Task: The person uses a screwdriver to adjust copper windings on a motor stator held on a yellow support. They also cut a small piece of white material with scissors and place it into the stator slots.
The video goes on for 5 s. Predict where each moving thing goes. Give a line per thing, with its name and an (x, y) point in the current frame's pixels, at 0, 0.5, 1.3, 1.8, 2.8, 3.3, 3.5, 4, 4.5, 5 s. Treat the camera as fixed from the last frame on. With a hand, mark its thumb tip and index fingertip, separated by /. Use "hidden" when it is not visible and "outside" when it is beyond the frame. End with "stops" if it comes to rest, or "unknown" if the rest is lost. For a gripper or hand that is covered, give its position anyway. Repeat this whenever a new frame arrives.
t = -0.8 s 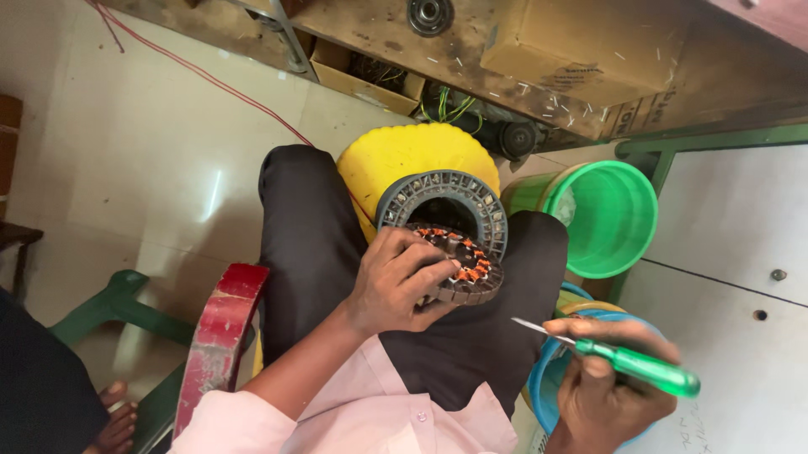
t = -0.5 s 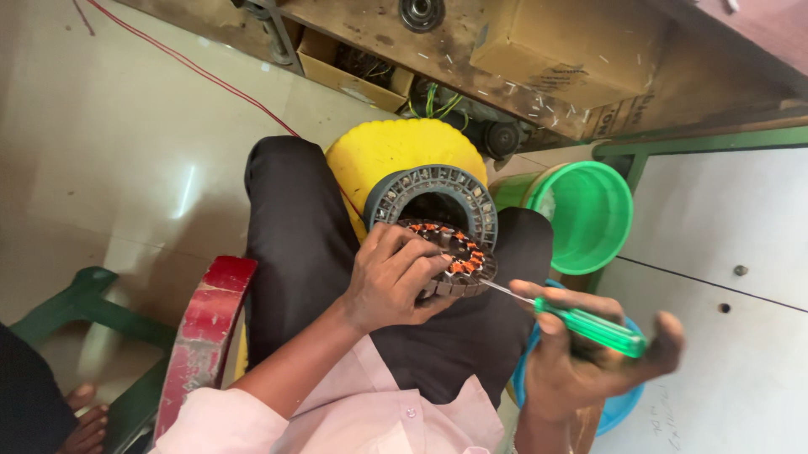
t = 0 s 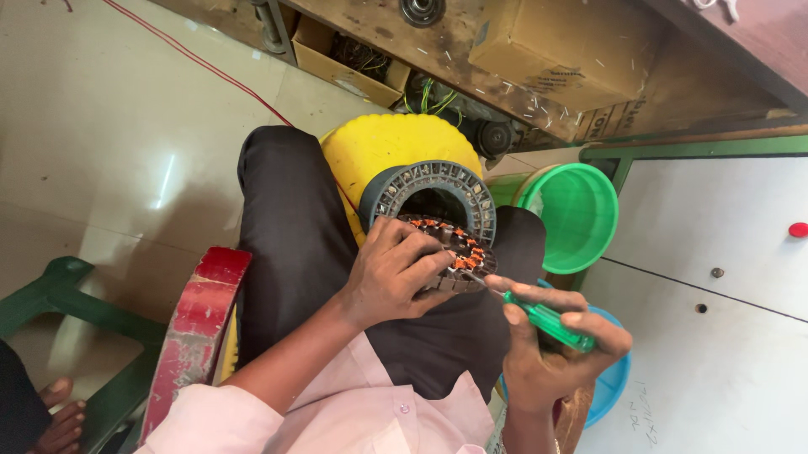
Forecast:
motor stator with copper windings: (443, 256) (441, 254) (447, 259) (444, 256) (445, 253) (449, 238) (444, 237) (437, 235) (443, 240) (453, 238)
green-handled screwdriver: (533, 313) (524, 294) (523, 330) (512, 331) (589, 322) (551, 270) (535, 265) (530, 260) (547, 257) (557, 265)
left hand: (454, 289)/(448, 258) (450, 287)/(446, 257) (448, 297)/(446, 260) (446, 292)/(444, 260) (450, 271)/(464, 241) (456, 256)/(456, 229) (456, 254)/(450, 224) (450, 254)/(445, 221) (455, 254)/(457, 228) (456, 259)/(468, 223)
right hand: (508, 301)/(573, 311) (498, 286)/(557, 291) (504, 316)/(566, 340) (491, 309)/(547, 331) (577, 306)/(682, 299) (540, 257)/(616, 250) (515, 258)/(587, 251) (514, 250)/(584, 242) (531, 249)/(603, 220) (544, 259)/(613, 240)

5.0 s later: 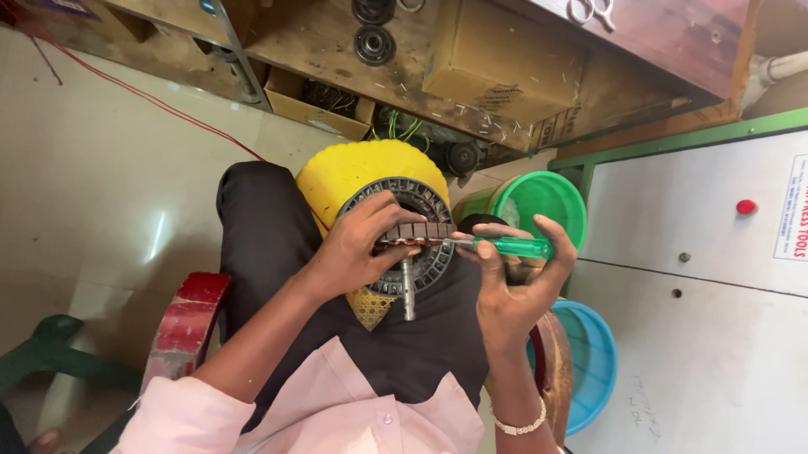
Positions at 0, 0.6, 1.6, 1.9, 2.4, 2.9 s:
green-handled screwdriver: (495, 245) (464, 255) (562, 274) (570, 273) (553, 268) (551, 271)
left hand: (415, 254)/(419, 220) (418, 252)/(424, 219) (403, 266)/(400, 238) (393, 265)/(380, 242) (384, 269)/(382, 247) (392, 267)/(390, 244)
right hand: (483, 242)/(537, 218) (450, 258)/(492, 242) (551, 263)/(588, 268) (558, 259)/(589, 267) (541, 258)/(571, 259) (540, 262)/(568, 262)

